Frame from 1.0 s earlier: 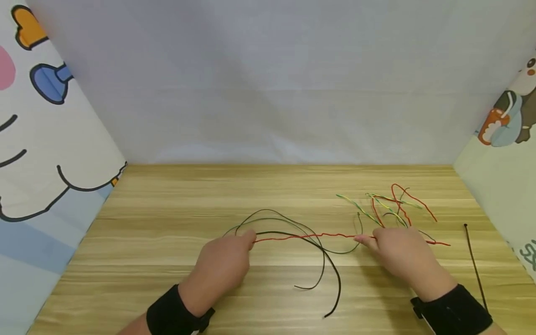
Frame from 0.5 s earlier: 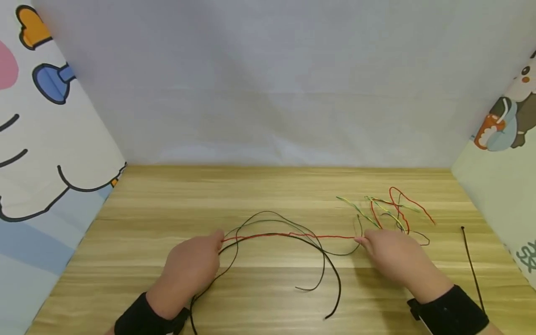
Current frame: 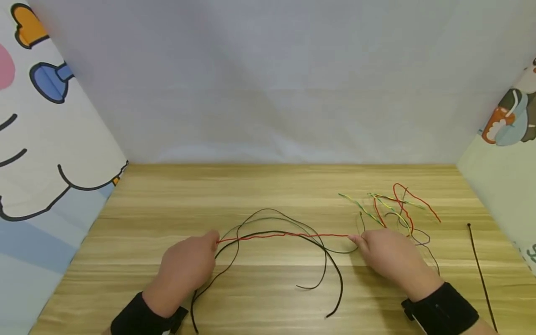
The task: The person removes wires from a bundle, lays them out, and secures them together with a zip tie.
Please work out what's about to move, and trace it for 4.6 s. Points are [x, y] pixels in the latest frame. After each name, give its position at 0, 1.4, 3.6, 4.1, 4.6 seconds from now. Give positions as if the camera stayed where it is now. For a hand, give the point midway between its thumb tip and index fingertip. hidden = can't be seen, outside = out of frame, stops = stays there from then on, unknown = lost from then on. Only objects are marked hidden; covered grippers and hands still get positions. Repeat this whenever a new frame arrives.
red wire: [303, 235] [289, 240] stops
thin dark purple wire: [429, 248] [429, 248] [403, 265] [423, 258] [444, 251]
left hand: [216, 243] [218, 233] [262, 243] [263, 244] [266, 246]
right hand: [350, 240] [359, 238] [399, 222] unknown

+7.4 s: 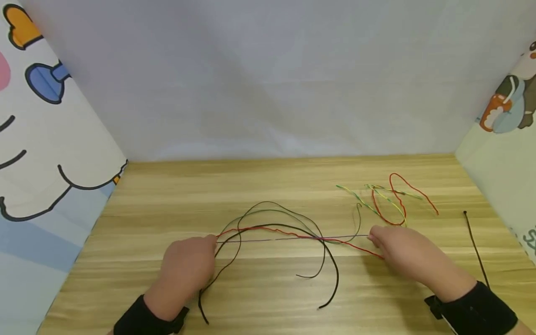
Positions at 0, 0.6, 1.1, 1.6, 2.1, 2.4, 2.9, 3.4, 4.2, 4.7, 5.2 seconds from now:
thin dark purple wire: [348, 236] [296, 234] [281, 239] [278, 232] [250, 231] stops
yellow-green striped wire: [387, 200] [387, 200] [387, 200] [387, 200] [387, 200] [387, 200] [395, 195] [397, 201] [384, 205] [379, 192] [417, 205]
left hand: [214, 246] [168, 251] [156, 254] [168, 250] [176, 235] [180, 236] [189, 237] [296, 214] [346, 215] [338, 212] [308, 217]
right hand: [364, 240] [371, 235] [380, 236] [381, 241] [383, 232] [389, 215] [397, 214] [399, 212] [380, 214] [367, 224] [364, 223]

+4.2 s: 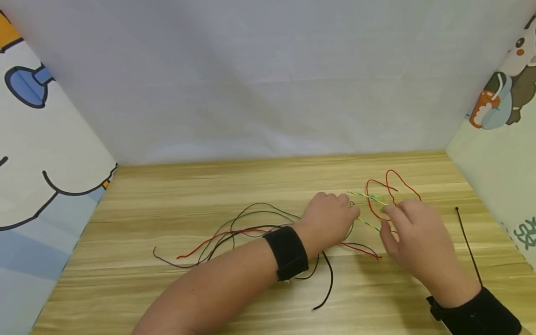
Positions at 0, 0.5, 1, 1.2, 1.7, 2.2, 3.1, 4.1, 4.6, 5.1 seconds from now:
yellow-green striped wire: [377, 204] [372, 191] [410, 204] [394, 216] [353, 221] [333, 222] [308, 224] [289, 228] stops
left hand: [339, 215] [332, 212] [302, 217] [291, 219] [257, 222] [234, 232] [207, 238] [189, 243] stops
right hand: [373, 213] [360, 224] [357, 222] [352, 227] [352, 227] [347, 226] [345, 229] [351, 232] [353, 231] [350, 234]

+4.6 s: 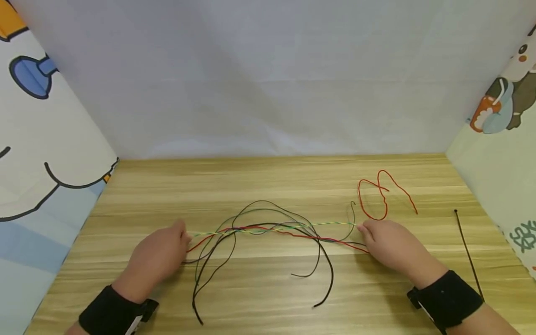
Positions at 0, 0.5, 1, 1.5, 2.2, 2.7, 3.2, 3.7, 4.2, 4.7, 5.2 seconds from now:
yellow-green striped wire: [289, 225] [287, 227] [287, 239] [286, 232] [283, 250] [285, 231] stops
red wire: [384, 198] [384, 198] [384, 198] [384, 198] [384, 198] [384, 198] [384, 198] [384, 198] [381, 183] [403, 203] [413, 204]
left hand: [189, 237] [189, 237] [192, 241] [193, 244] [189, 253] [193, 246] [195, 247] [198, 244] [203, 244] [204, 246] [229, 239]
right hand: [354, 231] [350, 233] [345, 244] [344, 244] [355, 247] [350, 247] [362, 233] [369, 195] [352, 196] [362, 201] [362, 205]

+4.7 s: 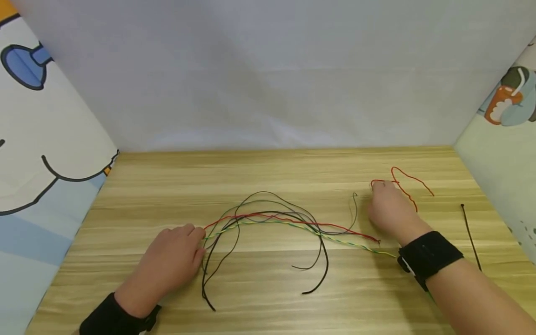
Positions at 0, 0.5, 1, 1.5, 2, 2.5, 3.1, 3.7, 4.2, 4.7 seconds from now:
red wire: [410, 199] [420, 200] [410, 212] [397, 218] [393, 212] [394, 208] [398, 208] [394, 210] [383, 212] [367, 213]
left hand: [205, 241] [230, 234] [311, 231] [331, 215] [328, 215] [336, 216] [325, 218] [310, 224] [301, 222] [273, 223]
right hand: [366, 196] [367, 201] [347, 212] [336, 215] [332, 217] [338, 218] [342, 225] [347, 234] [340, 234] [334, 234]

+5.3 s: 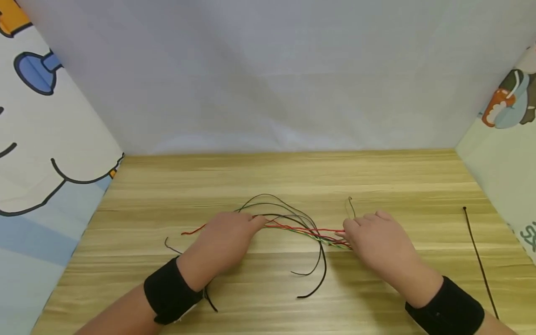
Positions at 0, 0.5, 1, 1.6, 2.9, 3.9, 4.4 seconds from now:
red wire: [338, 230] [327, 231] [316, 232] [299, 235] [284, 231] [285, 231] [285, 221]
left hand: [251, 224] [238, 230] [224, 227] [197, 234] [188, 239] [189, 236] [197, 237]
right hand: [344, 234] [346, 235] [350, 235] [354, 240] [357, 227] [360, 232] unknown

